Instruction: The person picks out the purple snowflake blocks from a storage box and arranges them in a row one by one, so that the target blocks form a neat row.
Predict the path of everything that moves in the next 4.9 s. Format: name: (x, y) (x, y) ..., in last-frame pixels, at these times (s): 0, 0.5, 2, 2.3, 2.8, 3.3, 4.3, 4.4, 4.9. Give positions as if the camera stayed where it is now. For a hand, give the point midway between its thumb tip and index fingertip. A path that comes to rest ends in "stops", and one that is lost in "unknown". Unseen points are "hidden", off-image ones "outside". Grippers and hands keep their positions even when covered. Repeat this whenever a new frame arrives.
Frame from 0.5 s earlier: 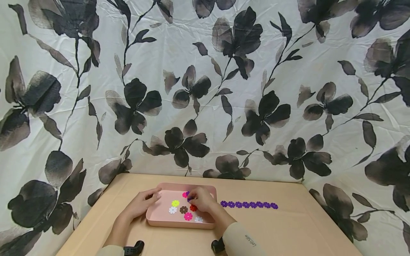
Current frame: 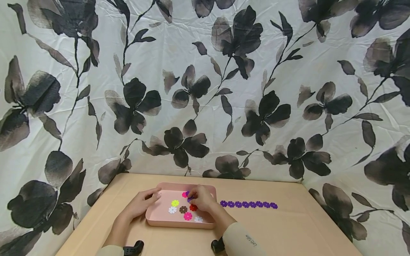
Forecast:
purple snowflake block: (190, 200) (191, 200) (243, 187) (253, 188) (270, 194) (280, 205) (281, 212) stops
right hand: (187, 202) (188, 202) (243, 188) (254, 189) (272, 196) (282, 206) (282, 202) (277, 198) (245, 188)

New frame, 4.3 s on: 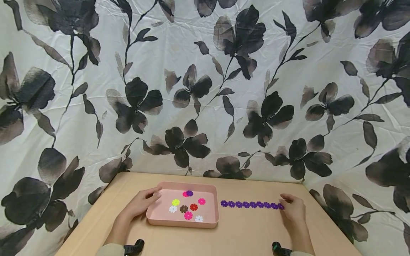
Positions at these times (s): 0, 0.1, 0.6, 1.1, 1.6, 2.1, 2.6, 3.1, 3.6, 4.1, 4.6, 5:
purple snowflake block: (190, 193) (190, 193) (190, 193) (190, 193) (190, 193) (190, 193) (189, 195) (190, 199) (192, 199) (196, 195) (214, 187) (234, 184)
right hand: (281, 199) (277, 196) (246, 186) (218, 187) (199, 189) (188, 191) (185, 197) (187, 201) (189, 202) (192, 198) (212, 188) (233, 185)

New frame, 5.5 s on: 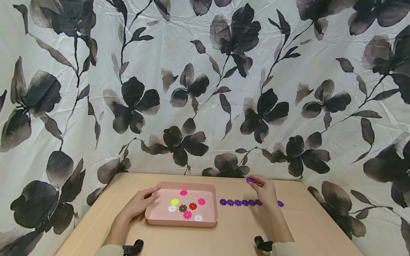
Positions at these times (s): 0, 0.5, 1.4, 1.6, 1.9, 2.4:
purple snowflake block: (249, 180) (269, 189) (286, 202) stops
right hand: (250, 180) (271, 190) (288, 203) stops

